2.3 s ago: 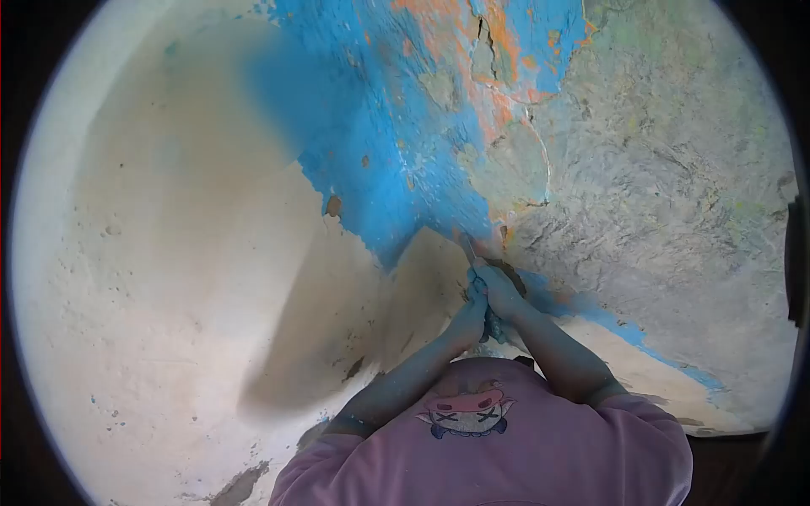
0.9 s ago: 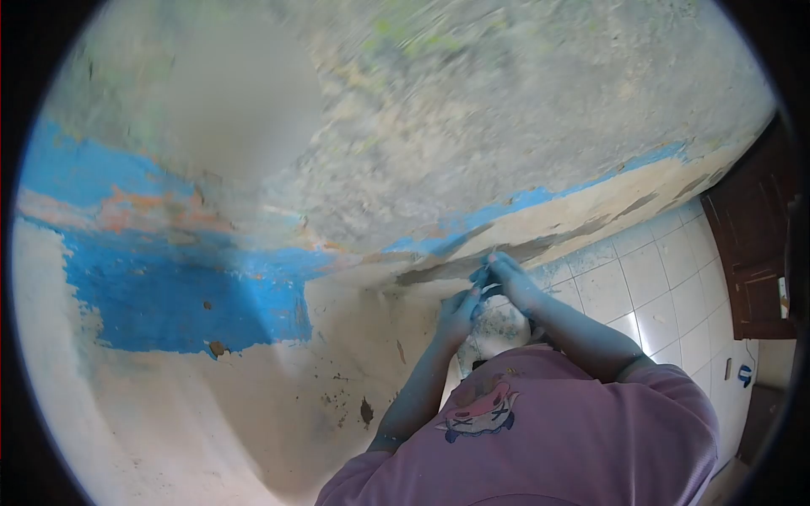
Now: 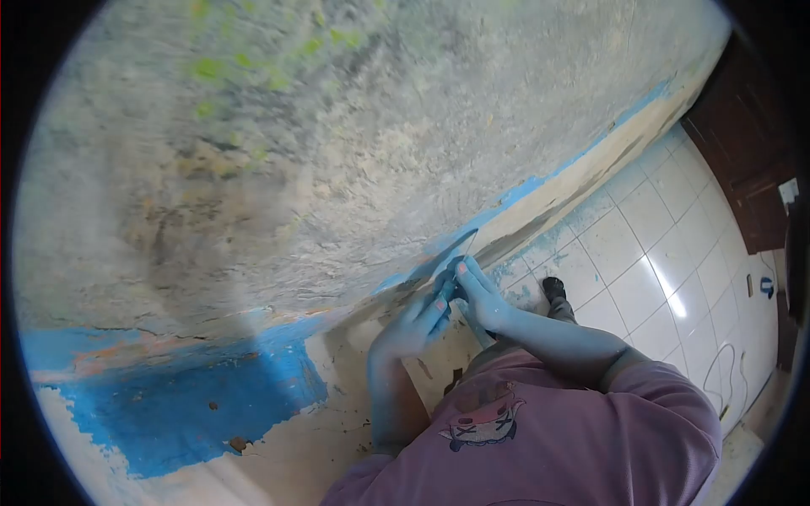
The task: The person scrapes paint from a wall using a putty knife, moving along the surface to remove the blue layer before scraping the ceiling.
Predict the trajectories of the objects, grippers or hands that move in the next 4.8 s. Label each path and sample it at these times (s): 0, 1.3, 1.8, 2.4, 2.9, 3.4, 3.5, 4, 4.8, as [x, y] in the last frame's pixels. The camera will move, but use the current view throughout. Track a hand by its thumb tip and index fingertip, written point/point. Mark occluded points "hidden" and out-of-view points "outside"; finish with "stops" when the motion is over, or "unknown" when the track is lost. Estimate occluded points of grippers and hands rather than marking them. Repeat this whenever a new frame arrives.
metal putty knife: [456, 267] [474, 255] [473, 259] [484, 261] [471, 260] [465, 257] [472, 252] [486, 241] [507, 225]
left hand: [437, 292]/[446, 308] [468, 300]/[467, 300] [469, 302]/[472, 304] [491, 303]/[492, 311] [466, 299]/[475, 311] [454, 294]/[464, 308] [459, 289]/[467, 303] [472, 278]/[480, 293] [495, 256]/[501, 276]
right hand: [461, 266]/[447, 269] [480, 254]/[462, 273] [485, 254]/[463, 276] [493, 249]/[473, 274] [475, 259]/[457, 275] [469, 252]/[452, 273] [478, 246]/[460, 268] [492, 236]/[471, 254] [511, 219]/[481, 236]

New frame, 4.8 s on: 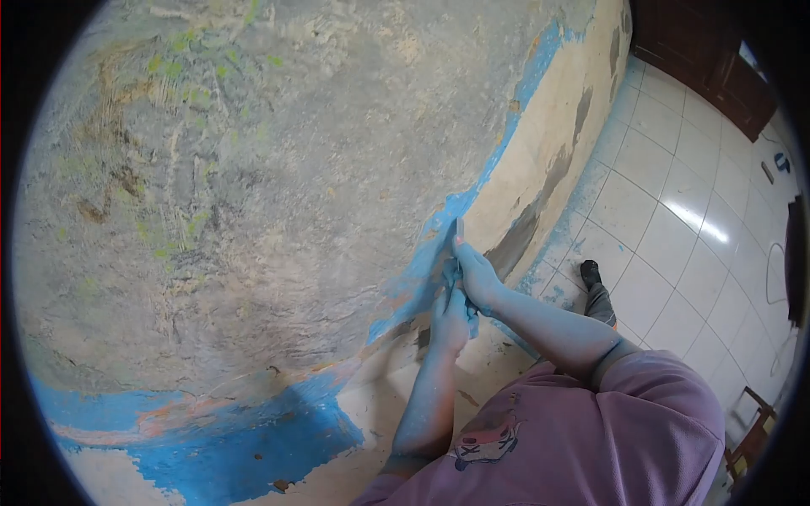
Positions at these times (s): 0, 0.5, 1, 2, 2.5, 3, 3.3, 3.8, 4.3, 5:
metal putty knife: [457, 249] [455, 258] [456, 252] [458, 248] [513, 165] [490, 217] [526, 148] [528, 159] [534, 145] [547, 108]
left hand: [454, 281]/[467, 296] [461, 293]/[474, 307] [458, 286]/[471, 298] [459, 283]/[476, 295] [515, 185]/[527, 206] [494, 241]/[511, 257] [530, 175]/[543, 194] [537, 183]/[549, 200] [541, 168]/[555, 184] [550, 124]/[564, 146]
right hand: [456, 244]/[441, 268] [451, 251]/[442, 273] [451, 244]/[444, 265] [453, 240]/[453, 262] [511, 140]/[502, 168] [486, 199]/[484, 223] [522, 132]/[519, 160] [523, 133]/[519, 168] [531, 121]/[524, 153] [539, 82]/[535, 120]

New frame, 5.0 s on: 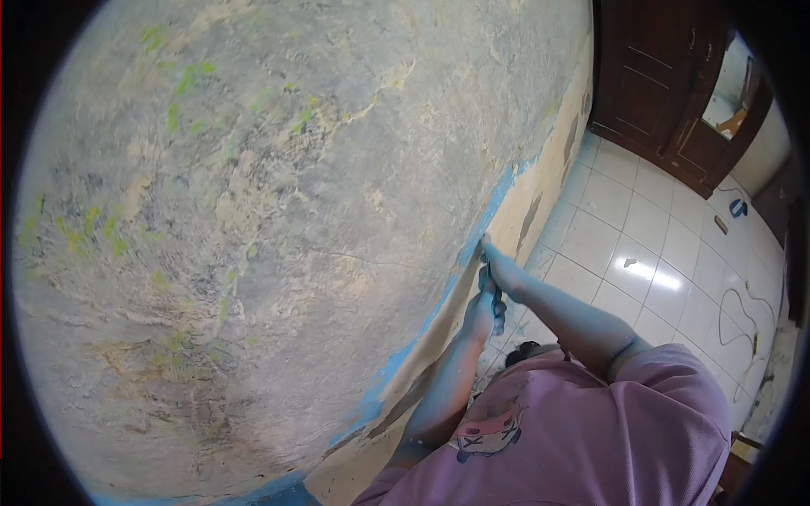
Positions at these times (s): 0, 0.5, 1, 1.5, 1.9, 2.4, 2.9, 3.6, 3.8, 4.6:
metal putty knife: [487, 261] [508, 218] [519, 195] [519, 196] [518, 197] [520, 191] [522, 197] [527, 191] [531, 182] [545, 178]
left hand: [488, 279]/[497, 300] [503, 241]/[523, 248] [520, 221]/[538, 223] [527, 227]/[540, 225] [528, 221]/[545, 221] [528, 224]/[544, 224] [524, 224]/[546, 225] [532, 219]/[550, 218] [535, 209]/[554, 215] [577, 198]/[575, 197]
right hand: [483, 237]/[475, 266] [506, 221]/[512, 203] [522, 195]/[522, 175] [526, 198]/[524, 176] [523, 202]/[522, 180] [522, 197]/[522, 178] [527, 201]/[526, 183] [533, 194]/[525, 177] [539, 183]/[530, 159] [546, 166]/[532, 164]

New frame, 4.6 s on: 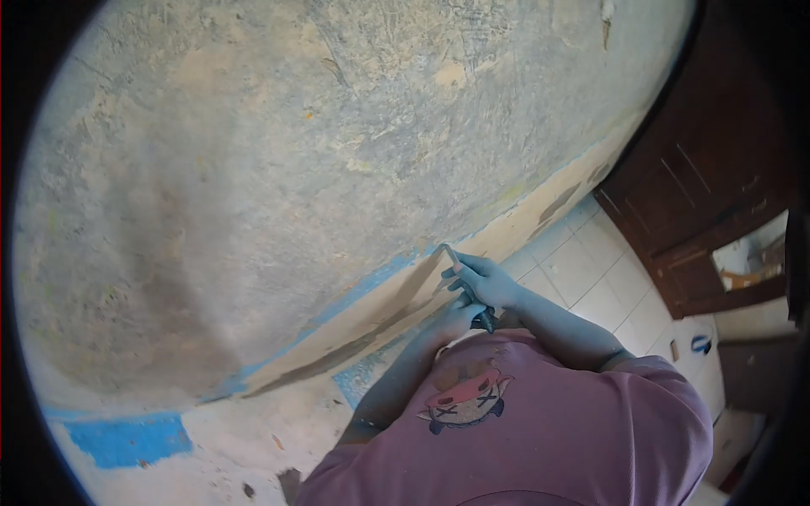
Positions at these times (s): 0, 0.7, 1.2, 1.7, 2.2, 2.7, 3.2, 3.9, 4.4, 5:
metal putty knife: [458, 269] [476, 239] [463, 246] [456, 246] [448, 245] [445, 248] [425, 263] [441, 258] [438, 262] [419, 274]
left hand: [483, 306]/[487, 299] [491, 235]/[494, 243] [451, 253]/[473, 239] [449, 249]/[472, 231] [437, 253]/[462, 228] [440, 254]/[462, 234] [424, 265]/[441, 253] [433, 263]/[446, 254] [433, 266]/[445, 254] [412, 279]/[428, 272]
right hand: [457, 265]/[452, 249] [510, 241]/[497, 237] [494, 246]/[491, 256] [478, 242]/[485, 252] [469, 245]/[478, 254] [470, 253]/[476, 259] [450, 268]/[458, 275] [468, 266]/[475, 273] [465, 270]/[470, 277] [448, 283]/[455, 287]

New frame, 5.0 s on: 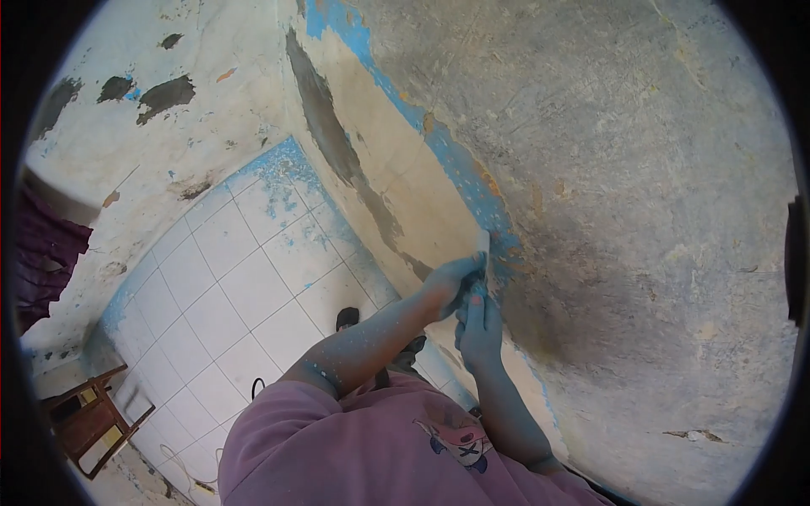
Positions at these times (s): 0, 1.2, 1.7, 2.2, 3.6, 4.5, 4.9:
metal putty knife: [482, 262] [473, 242] [480, 251] [487, 258] [483, 259] [486, 266] [479, 250]
left hand: [476, 254]/[482, 272] [468, 237]/[490, 264] [472, 243]/[490, 269] [479, 244]/[498, 269] [480, 255]/[495, 268] [480, 258]/[495, 267] [472, 242]/[490, 252]
right hand: [476, 296]/[465, 302] [469, 280]/[467, 274] [475, 289]/[466, 293] [481, 295]/[472, 303] [477, 293]/[468, 300] [473, 299]/[467, 303] [467, 286]/[462, 291]

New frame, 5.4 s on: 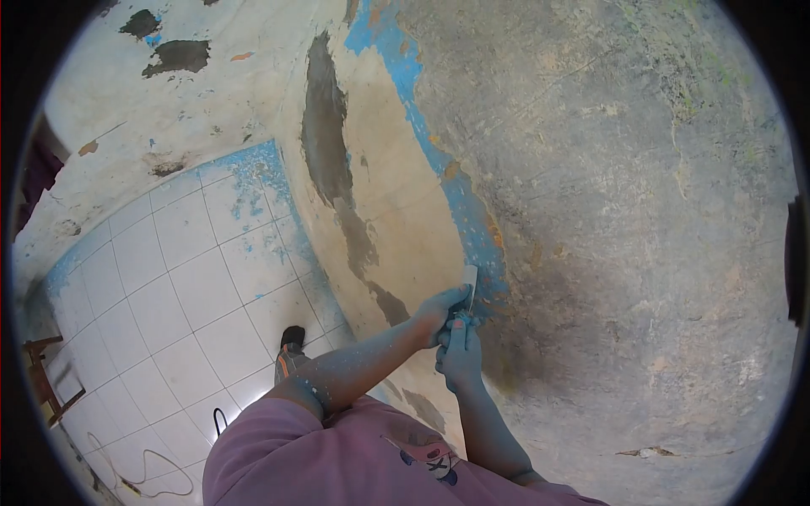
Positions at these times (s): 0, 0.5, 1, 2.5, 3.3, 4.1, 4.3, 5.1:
metal putty knife: [467, 293] [466, 276] [461, 251] [462, 268] [457, 264] [454, 259] [454, 261] [458, 265]
left hand: [460, 282]/[473, 294] [460, 268]/[474, 284] [456, 250]/[473, 268] [454, 260]/[460, 277] [451, 266]/[461, 285] [450, 262]/[455, 287] [448, 269]/[452, 295] [460, 264]/[456, 299]
right hand: [458, 322]/[444, 325] [457, 304]/[450, 313] [457, 282]/[447, 286] [459, 292]/[444, 300] [459, 287]/[447, 295] stops

